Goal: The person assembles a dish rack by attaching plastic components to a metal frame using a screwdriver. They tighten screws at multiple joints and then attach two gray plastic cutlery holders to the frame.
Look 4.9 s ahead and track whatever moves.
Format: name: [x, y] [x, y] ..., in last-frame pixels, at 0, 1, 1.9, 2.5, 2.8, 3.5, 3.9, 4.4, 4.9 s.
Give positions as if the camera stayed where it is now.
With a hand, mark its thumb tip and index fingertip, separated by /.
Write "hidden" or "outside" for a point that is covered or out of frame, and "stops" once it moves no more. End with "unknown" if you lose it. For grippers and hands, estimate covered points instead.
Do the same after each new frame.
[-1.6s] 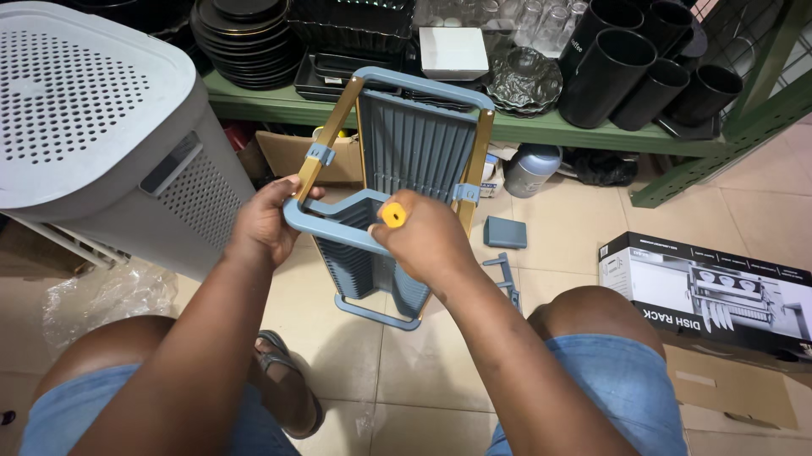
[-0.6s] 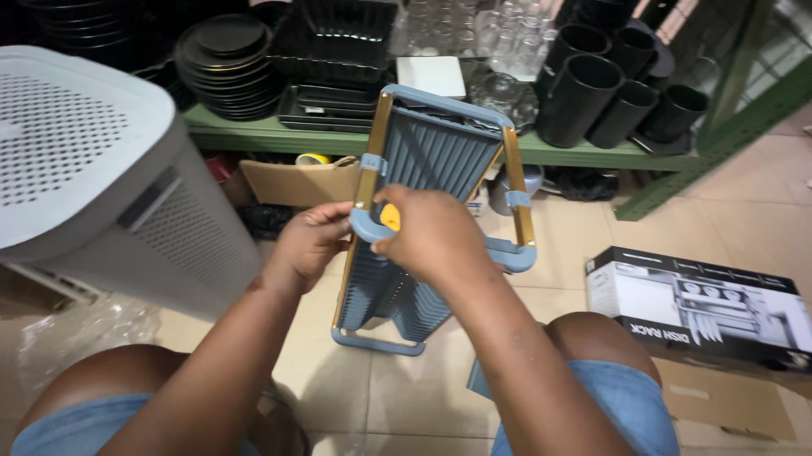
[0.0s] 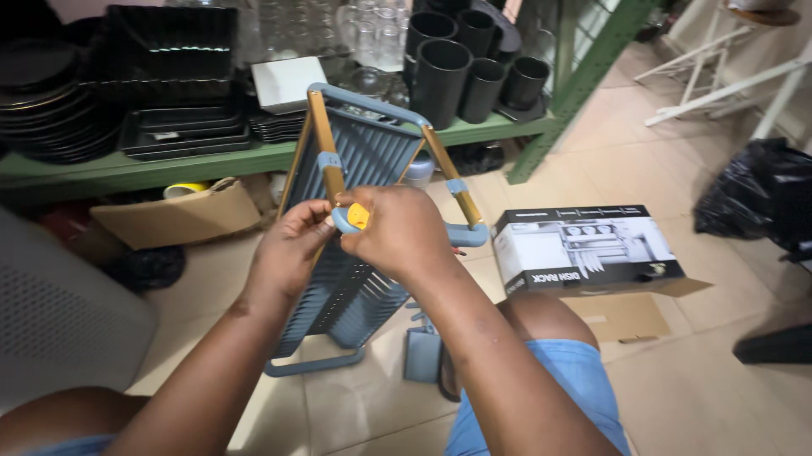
blue-gray dish rack with gold frame: [362, 234] [336, 293] [302, 304] [300, 308] [309, 292] [326, 256] [285, 280] [281, 304] [273, 297]
red and yellow screwdriver: [360, 217] [384, 204] [383, 196] [377, 195] [365, 198] [297, 238] [210, 342] [211, 286] [145, 286]
left hand: [335, 220]/[341, 208] [341, 220]/[350, 214] [338, 210]/[336, 210] [325, 211]/[326, 205] [314, 196]/[317, 205] [259, 207]/[277, 205] [190, 296]/[210, 288] [189, 354]/[211, 345] [165, 346]/[167, 333]
right hand: [348, 241]/[343, 199] [372, 238]/[356, 199] [371, 221]/[358, 191] [363, 220]/[348, 191] [360, 225]/[344, 194] [289, 242]/[278, 207] [205, 351]/[192, 308] [188, 215]/[191, 225] [151, 203]/[139, 236]

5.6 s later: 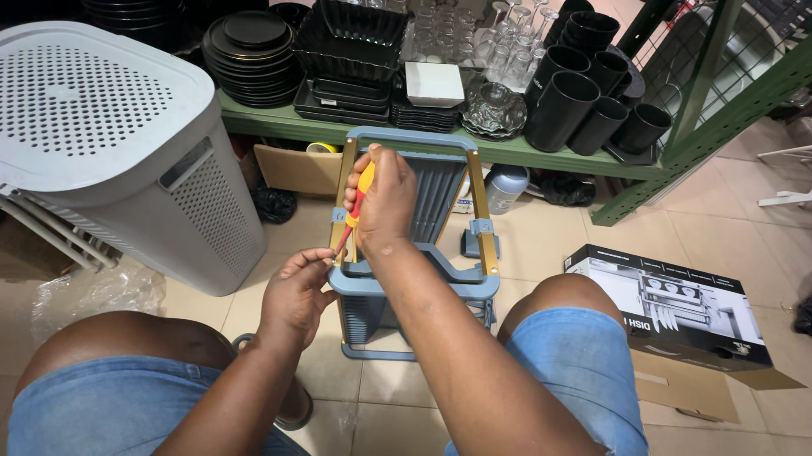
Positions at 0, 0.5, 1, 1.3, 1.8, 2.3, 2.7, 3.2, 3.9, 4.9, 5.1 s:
blue-gray dish rack with gold frame: [412, 247] [413, 246] [412, 249] [409, 254] [398, 259] [400, 259] [399, 258] stops
red and yellow screwdriver: [357, 205] [354, 203] [321, 218] [321, 225] [318, 226] [322, 224] [314, 230] [326, 238] [328, 242] [325, 236] [316, 237]
left hand: [325, 262]/[329, 252] [323, 261]/[327, 253] [329, 261]/[335, 255] [343, 267]/[334, 260] [339, 265]/[330, 261] [340, 266]/[330, 264] [336, 263]/[326, 266] [338, 263]/[330, 255] [338, 257]/[329, 252] [340, 260]/[333, 251] [333, 255]/[329, 247]
right hand: [377, 148]/[362, 167] [373, 148]/[359, 168] [297, 158]/[315, 165] [292, 198]/[320, 198] [329, 216]/[306, 209] [310, 213]/[324, 210] [317, 229]/[300, 202] [337, 221]/[337, 205] [319, 220]/[330, 212] [314, 221]/[329, 212] [316, 214]/[314, 206]

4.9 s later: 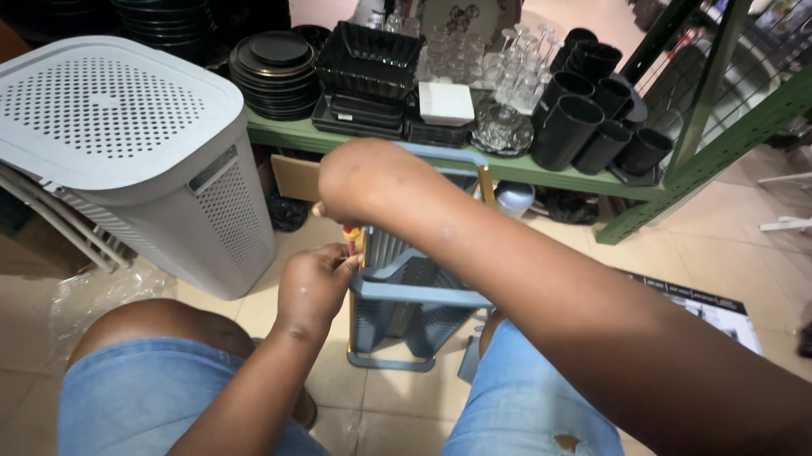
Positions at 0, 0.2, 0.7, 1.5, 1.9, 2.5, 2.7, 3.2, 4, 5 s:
red and yellow screwdriver: [350, 232] [341, 232] [346, 233] [353, 236] [354, 227] [349, 222] [355, 225] [353, 227] [332, 229] [342, 224]
left hand: [359, 257]/[352, 248] [353, 252]/[348, 245] [365, 258]/[360, 253] [364, 263]/[362, 252] [361, 258]/[362, 250] [364, 258]/[359, 253] [365, 257]/[363, 249] [368, 253]/[367, 241] [367, 258]/[369, 244] [361, 258]/[352, 247]
right hand: [341, 216]/[354, 210] [343, 211]/[340, 204] [332, 223]/[326, 203] [360, 241]/[344, 224] [332, 222]/[355, 215] [361, 234]/[340, 218] [341, 221]/[368, 209] [360, 223]/[339, 211] [344, 231]/[327, 227] [360, 214]/[342, 224]

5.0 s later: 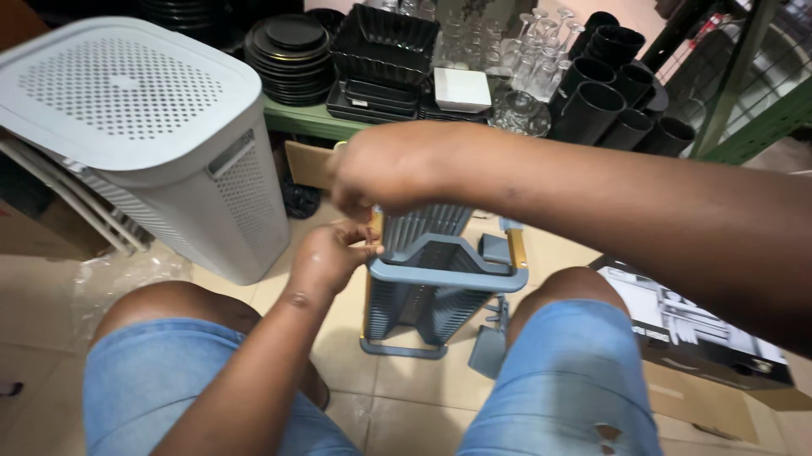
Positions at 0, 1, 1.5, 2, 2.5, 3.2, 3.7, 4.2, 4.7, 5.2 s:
red and yellow screwdriver: [363, 215] [458, 233] [441, 221] [425, 208] [443, 216] [441, 215] [441, 213] [405, 207] stops
right hand: [381, 206]/[362, 216] [480, 236]/[474, 225] [472, 199]/[457, 210] [435, 183]/[440, 190] [464, 190]/[463, 204] [458, 188]/[459, 201] [459, 188]/[462, 198] [411, 194]/[417, 173] [405, 182]/[413, 169] [412, 185]/[418, 174]

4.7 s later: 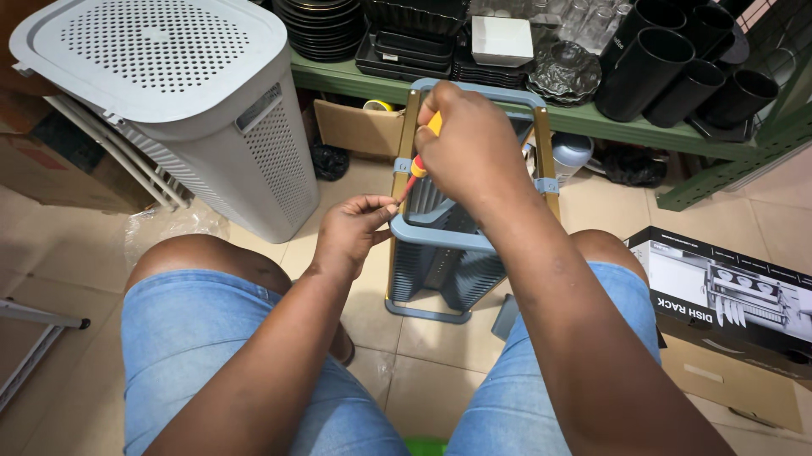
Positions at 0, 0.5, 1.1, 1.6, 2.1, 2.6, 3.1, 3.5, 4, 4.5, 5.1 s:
red and yellow screwdriver: [422, 157] [424, 158] [426, 161] [390, 160] [398, 172] [382, 171] [384, 165] [387, 163] [373, 162] [381, 159] [373, 163]
right hand: [423, 132]/[431, 119] [430, 137]/[437, 124] [427, 130]/[445, 124] [394, 165]/[381, 147] [376, 140]/[406, 126] [397, 170]/[380, 161] [380, 148]/[400, 165] [383, 157]/[397, 142] [362, 160]/[391, 160] [393, 166]/[384, 142] [375, 167]/[382, 149]

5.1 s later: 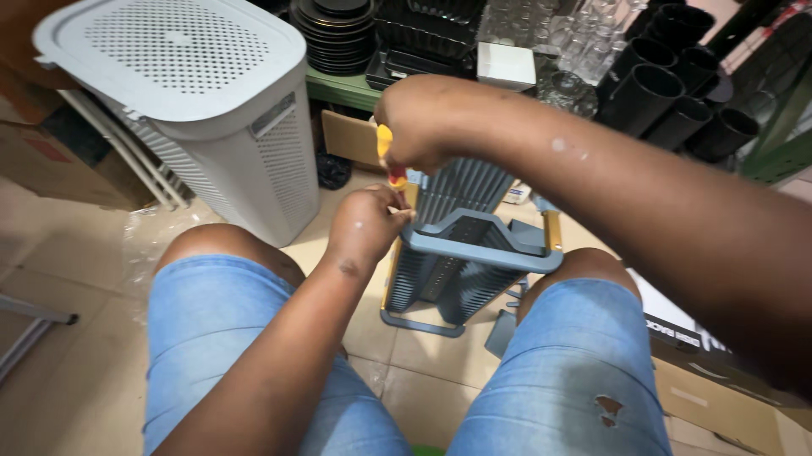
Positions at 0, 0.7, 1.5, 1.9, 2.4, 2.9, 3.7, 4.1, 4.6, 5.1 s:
red and yellow screwdriver: [393, 167] [407, 163] [400, 172] [393, 169] [412, 174] [407, 184] stops
right hand: [396, 170]/[402, 155] [413, 167]/[398, 153] [411, 173]/[390, 165] [399, 165]/[391, 145] [400, 162]/[422, 161] [401, 168]/[396, 150] [388, 154]/[414, 153] [414, 167]/[401, 160] [402, 159]/[402, 146] [394, 160]/[410, 146]

